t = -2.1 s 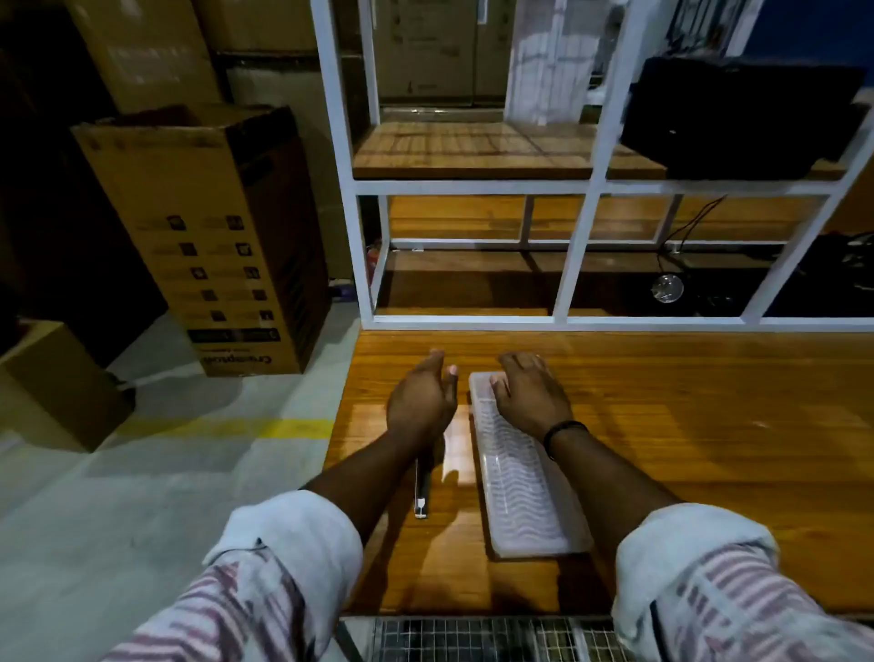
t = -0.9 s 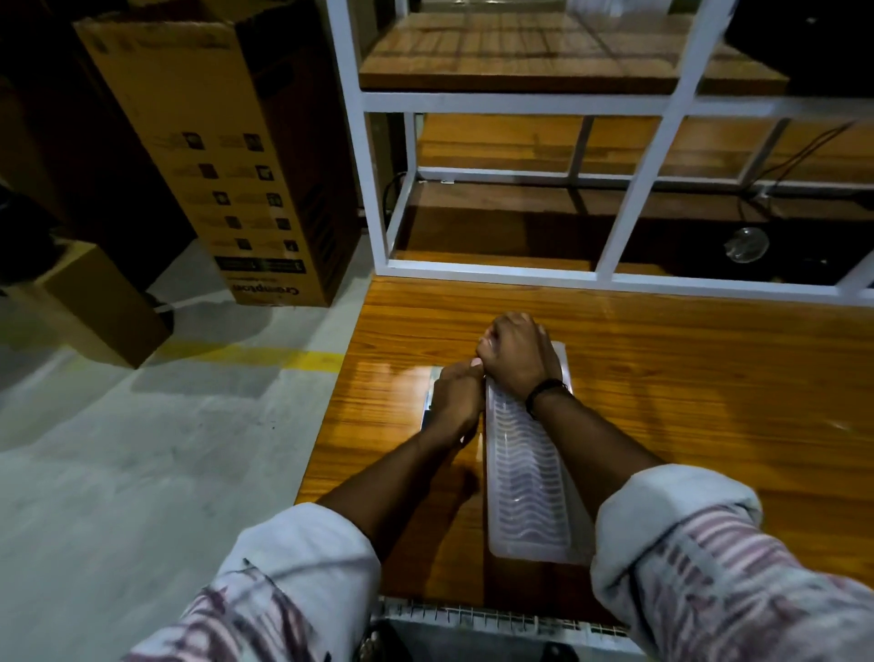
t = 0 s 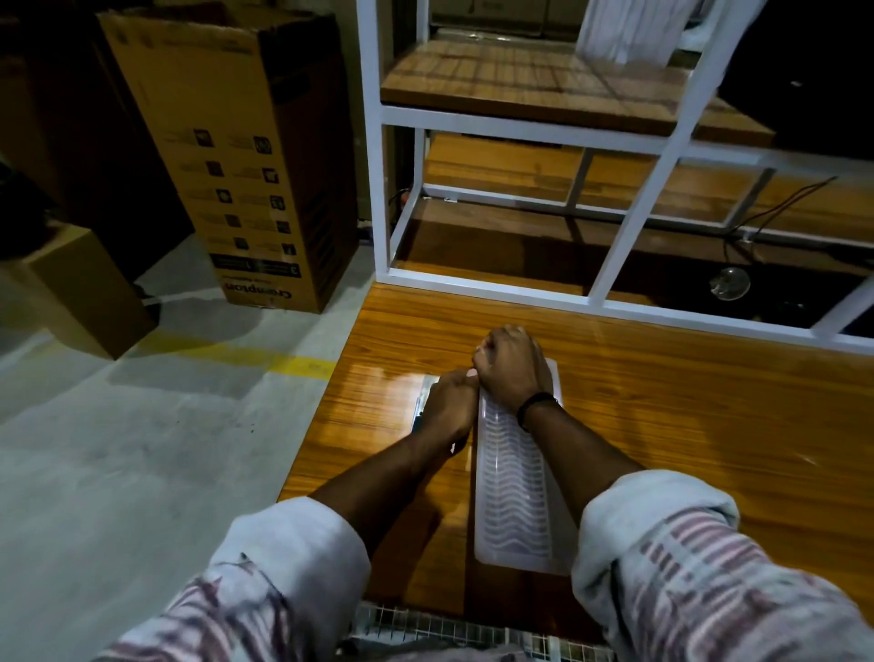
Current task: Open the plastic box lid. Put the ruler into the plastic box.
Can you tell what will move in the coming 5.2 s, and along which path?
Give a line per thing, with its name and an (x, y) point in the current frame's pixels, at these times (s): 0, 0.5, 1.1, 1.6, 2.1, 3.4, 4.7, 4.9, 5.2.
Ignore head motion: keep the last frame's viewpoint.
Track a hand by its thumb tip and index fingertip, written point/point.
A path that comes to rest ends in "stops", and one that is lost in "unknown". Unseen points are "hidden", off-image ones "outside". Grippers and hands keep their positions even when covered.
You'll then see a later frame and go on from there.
clear plastic box with white wavy insert: (522, 472) (523, 466) (522, 463) (523, 463) (513, 447) (508, 432) (515, 439) stops
clear plastic lid: (523, 463) (524, 457) (523, 456) (524, 455) (514, 436) (511, 418) (607, 439) (597, 443) (598, 443)
left hand: (470, 370)/(486, 394) (480, 347)/(497, 373) (488, 365)/(498, 359) (485, 360)/(487, 350) (464, 333)/(496, 346) (454, 363)/(484, 370) (486, 409)/(481, 393) (494, 404)/(478, 392) (431, 423)/(416, 414)
right hand: (483, 347)/(487, 349) (544, 338)/(551, 364) (542, 334)/(558, 349) (521, 342)/(531, 349) (476, 342)/(493, 335) (458, 397)/(510, 369) (626, 450)/(636, 418) (625, 440)/(632, 430) (557, 411)/(554, 385)

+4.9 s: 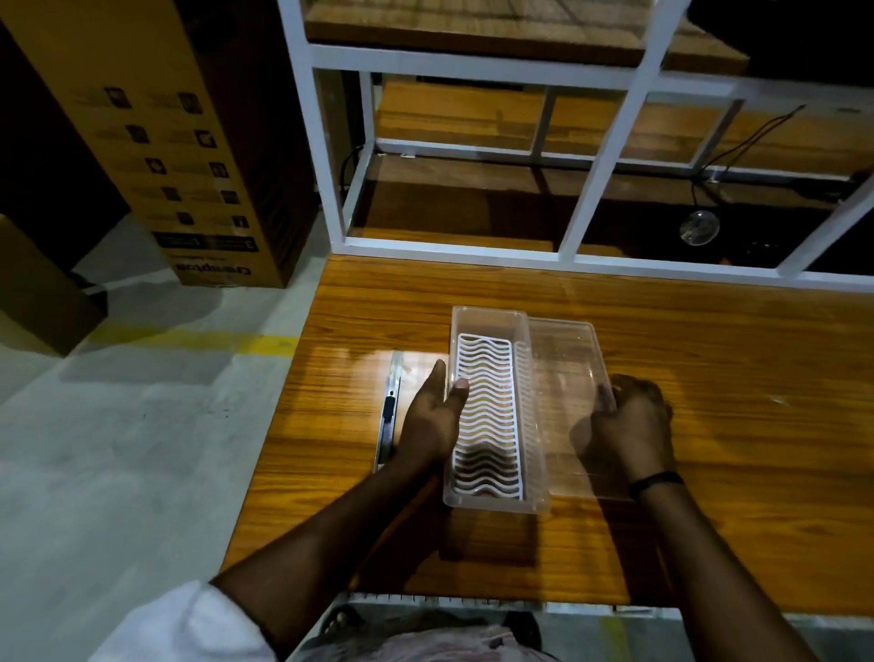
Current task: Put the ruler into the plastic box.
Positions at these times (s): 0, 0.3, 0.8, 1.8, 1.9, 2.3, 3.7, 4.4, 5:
silver utility knife: (389, 408) (392, 398) (384, 402) (381, 398) (381, 386) (442, 370) (494, 371) (491, 348) (492, 374)
left hand: (466, 378)/(450, 365) (401, 404)/(385, 395) (388, 423)/(361, 424) (393, 417)/(377, 419) (396, 407)/(380, 408) (446, 474)/(436, 367) (499, 448)/(489, 348) (503, 421)/(487, 324) (486, 442)/(472, 352)
right hand: (601, 401)/(608, 389) (531, 381)/(527, 354) (384, 398)/(395, 393) (377, 382)/(390, 395) (376, 370)/(387, 386) (436, 359)/(439, 365) (485, 387)/(491, 341) (496, 370)/(489, 341) (498, 394)/(495, 360)

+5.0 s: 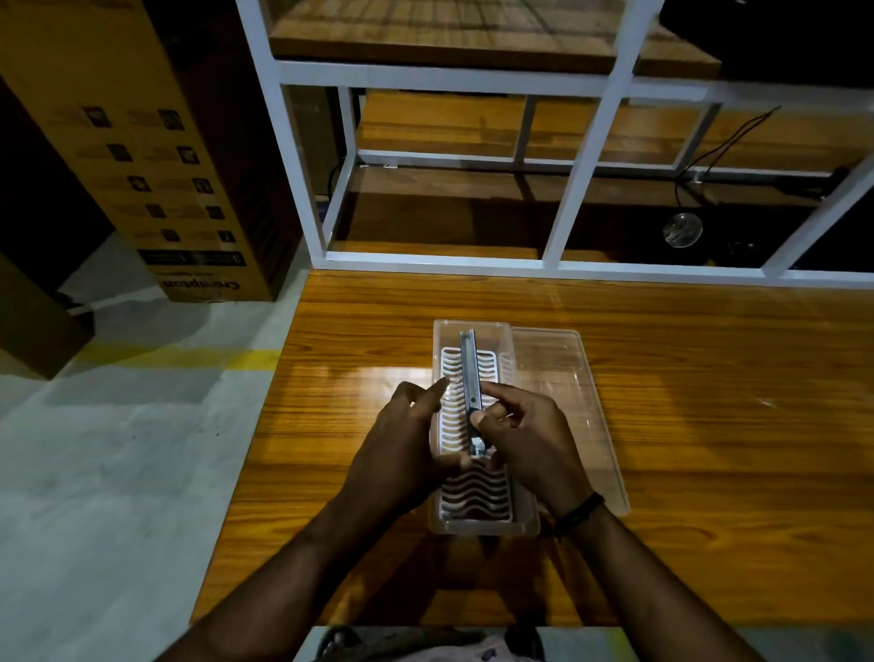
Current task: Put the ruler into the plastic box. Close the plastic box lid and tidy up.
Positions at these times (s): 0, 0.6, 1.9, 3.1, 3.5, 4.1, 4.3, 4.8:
clear plastic lid: (564, 418) (564, 418) (558, 417) (477, 421) stops
silver utility knife: (472, 390) (460, 405) (457, 419) stops
left hand: (469, 462)/(451, 368) (446, 427)/(435, 366) (448, 432)/(438, 372) (435, 408)/(429, 382) (436, 419)/(427, 384) (429, 415)/(435, 325) (423, 413)/(434, 323) (431, 445)/(437, 345)
right hand: (479, 412)/(475, 376) (460, 428)/(455, 409) (549, 434)/(603, 421) (435, 447)/(490, 387) (439, 452)/(490, 397) (462, 401)/(495, 322) (461, 402)/(491, 319) (483, 444)/(495, 359)

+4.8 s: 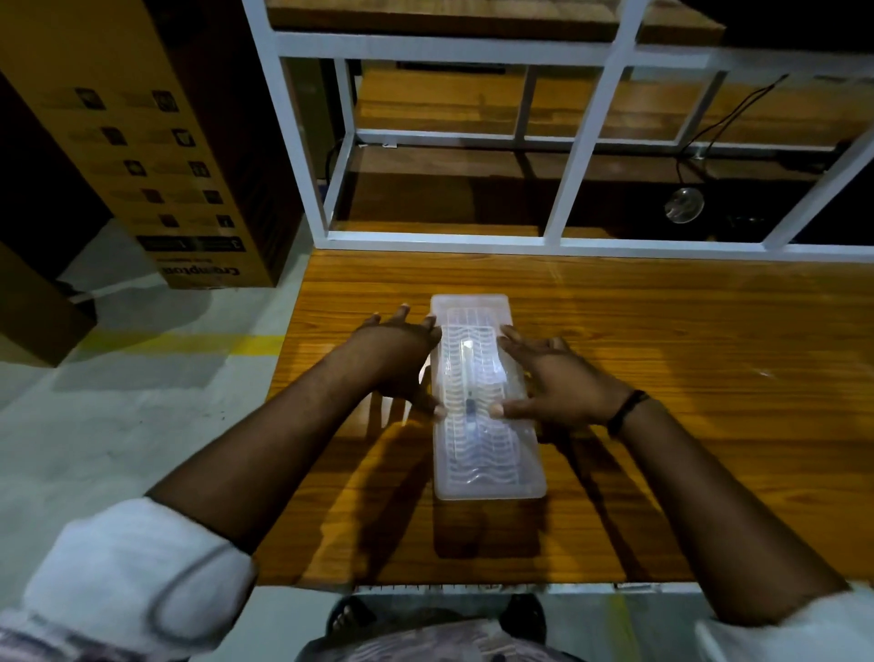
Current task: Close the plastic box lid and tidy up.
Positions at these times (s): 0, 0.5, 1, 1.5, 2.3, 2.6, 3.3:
clear plastic box with white wavy insert: (482, 399) (482, 400) (478, 401) (467, 382) stops
clear plastic lid: (482, 392) (482, 393) (478, 394) (467, 375) stops
left hand: (437, 415)/(441, 319) (431, 445)/(440, 322) (448, 488)/(452, 395) (464, 462)/(440, 411) (467, 413)/(445, 353) (460, 393)/(442, 353) (460, 369)/(441, 349)
right hand: (488, 413)/(498, 332) (514, 453)/(500, 341) (522, 520)/(517, 436) (536, 472)/(515, 426) (474, 382)/(487, 367) (473, 377)/(483, 359) (470, 369)/(483, 343)

